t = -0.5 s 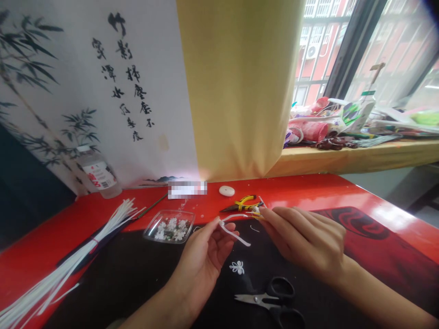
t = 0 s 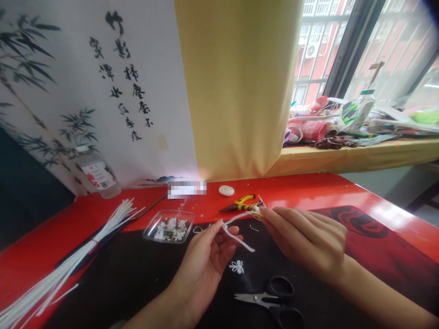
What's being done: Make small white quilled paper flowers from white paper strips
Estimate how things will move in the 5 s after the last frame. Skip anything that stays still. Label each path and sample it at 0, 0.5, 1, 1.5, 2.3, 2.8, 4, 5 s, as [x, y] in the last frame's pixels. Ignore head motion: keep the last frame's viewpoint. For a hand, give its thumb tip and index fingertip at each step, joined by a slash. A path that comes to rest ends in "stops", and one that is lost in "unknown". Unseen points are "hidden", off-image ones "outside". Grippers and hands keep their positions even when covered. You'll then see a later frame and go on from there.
white paper strip: [227, 228] [227, 228] [228, 227] [227, 227] [238, 232] [237, 226] [251, 243] [227, 227]
yellow tweezers: [260, 217] [260, 217] [261, 216] [259, 216] [257, 229] [250, 251] [263, 258] [242, 246]
left hand: [225, 225]/[228, 223] [224, 225]/[228, 224] [227, 226]/[229, 224] [225, 224]/[228, 223] [235, 221]/[245, 237] [243, 235]/[240, 255] [248, 251]/[250, 263] [233, 230]/[235, 245]
right hand: [272, 219]/[265, 212] [268, 216]/[263, 209] [269, 217]/[265, 210] [269, 218]/[263, 210] [271, 234]/[262, 228] [262, 252]/[254, 250] [257, 248]/[260, 269] [257, 246]/[247, 240]

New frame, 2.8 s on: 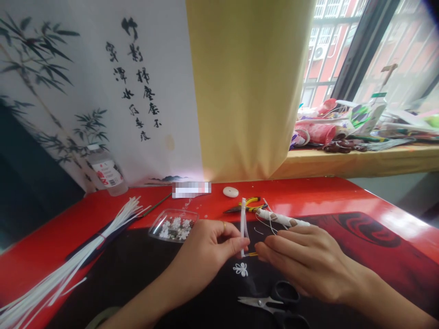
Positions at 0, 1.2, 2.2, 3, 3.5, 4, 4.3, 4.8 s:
white paper strip: [244, 228] [257, 246] [233, 229] [238, 232] [235, 225] [241, 223] [246, 223] [247, 229]
yellow tweezers: [257, 254] [270, 262] [247, 249] [251, 247] [251, 237] [253, 236] [258, 239] [269, 261]
left hand: [249, 237]/[247, 258] [255, 255]/[255, 267] [238, 232]/[241, 247] [245, 242]/[244, 259] [240, 228]/[239, 247] [247, 233]/[247, 242] [250, 235]/[254, 233] [251, 239]/[252, 236]
right hand: [269, 256]/[260, 253] [263, 251]/[266, 273] [263, 249]/[253, 243] [257, 243]/[265, 262] [267, 244]/[254, 237] [261, 241]/[251, 233] [261, 240]/[260, 255] [260, 241]/[259, 268]

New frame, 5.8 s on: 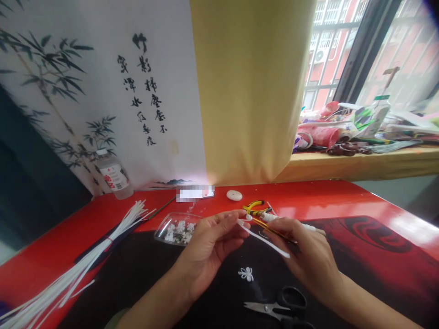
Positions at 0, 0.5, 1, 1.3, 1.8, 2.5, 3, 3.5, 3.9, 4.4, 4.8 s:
white paper strip: [248, 228] [247, 237] [246, 242] [246, 244] [249, 249] [248, 254] [246, 253] [255, 254] [254, 252] [252, 250] [250, 251]
yellow tweezers: [271, 229] [273, 234] [273, 235] [273, 234] [269, 229] [267, 227] [269, 226] [274, 233] [278, 236] [281, 240] [276, 242]
left hand: [238, 216]/[243, 214] [243, 225]/[242, 221] [243, 230]/[245, 224] [244, 229]/[243, 223] [254, 234]/[248, 230] [245, 230]/[242, 231] [246, 236]/[243, 234] [252, 236]/[252, 243] [255, 232]/[252, 237] [252, 229]/[248, 220] [248, 232]/[246, 223]
right hand: [272, 233]/[271, 231] [273, 234]/[271, 231] [271, 239]/[266, 234] [273, 237]/[269, 231] [282, 237]/[274, 229] [289, 243]/[271, 229] [288, 242]/[271, 228] [278, 238]/[268, 233] [273, 241]/[276, 244] [273, 249]/[276, 243] [275, 246]/[275, 250]

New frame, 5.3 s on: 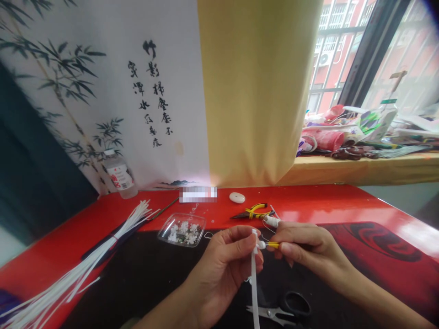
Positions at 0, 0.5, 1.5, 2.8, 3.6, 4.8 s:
white paper strip: [255, 256] [258, 258] [260, 256] [255, 249] [252, 241] [250, 224]
yellow tweezers: [276, 245] [281, 249] [272, 254] [279, 232] [271, 235] [289, 217]
left hand: [257, 239]/[256, 233] [263, 246]/[257, 238] [277, 267]/[269, 245] [264, 249]/[260, 228] [255, 234]/[251, 227] [246, 230]/[249, 236]
right hand: [276, 246]/[275, 259] [274, 253]/[279, 255] [271, 248]/[280, 267] [264, 236]/[261, 243] [261, 238]/[260, 254] [286, 206]/[291, 227]

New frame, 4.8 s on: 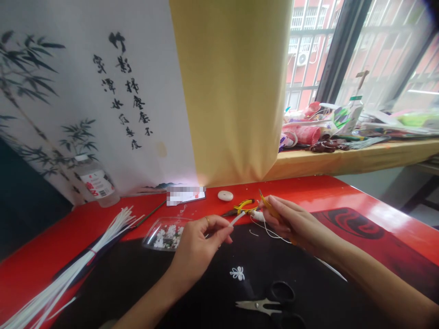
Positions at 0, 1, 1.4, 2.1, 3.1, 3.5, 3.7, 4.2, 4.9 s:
white paper strip: [235, 221] [233, 231] [234, 233] [239, 241] [245, 252] [242, 250] [241, 250] [242, 253] [240, 249]
yellow tweezers: [271, 210] [255, 223] [256, 223] [257, 218] [266, 232] [259, 224] [254, 226] [253, 226] [256, 233]
left hand: [230, 228]/[234, 233] [237, 230]/[237, 234] [238, 232]/[239, 235] [245, 237]/[243, 243] [253, 245]/[247, 253] [250, 242]/[245, 249] [248, 241]/[245, 249] [248, 243]/[245, 250] [246, 242]/[247, 253]
right hand: [268, 200]/[273, 220] [257, 222]/[254, 233] [257, 222]/[262, 238] [260, 221]/[252, 221] [260, 216]/[255, 242] [258, 222]/[261, 241] [257, 224]/[263, 242] [255, 226]/[262, 240] [254, 235]/[254, 245]

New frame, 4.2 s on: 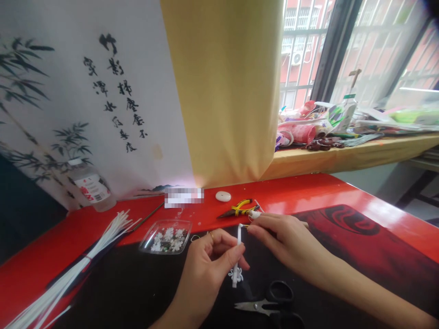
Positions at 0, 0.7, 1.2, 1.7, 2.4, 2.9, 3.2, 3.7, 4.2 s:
white paper strip: [238, 254] [236, 251] [233, 250] [232, 248] [230, 248] [233, 250] [234, 252] [233, 235] [238, 233]
yellow tweezers: [250, 227] [252, 234] [253, 235] [249, 234] [250, 234] [251, 238] [253, 240] [253, 230] [255, 229]
left hand: [244, 244]/[241, 251] [242, 244]/[243, 255] [241, 244]/[241, 253] [238, 241]/[239, 251] [237, 239]/[236, 243] [239, 242]/[236, 243] [242, 245]/[240, 243] [236, 230]/[239, 223] [234, 236]/[236, 236]
right hand: [251, 226]/[259, 241] [251, 235]/[250, 246] [253, 233]/[256, 248] [251, 233]/[251, 242] [253, 238]/[255, 248] [253, 244]/[236, 238] [251, 240]/[250, 247] [254, 233]/[244, 230] [258, 230]/[251, 238]

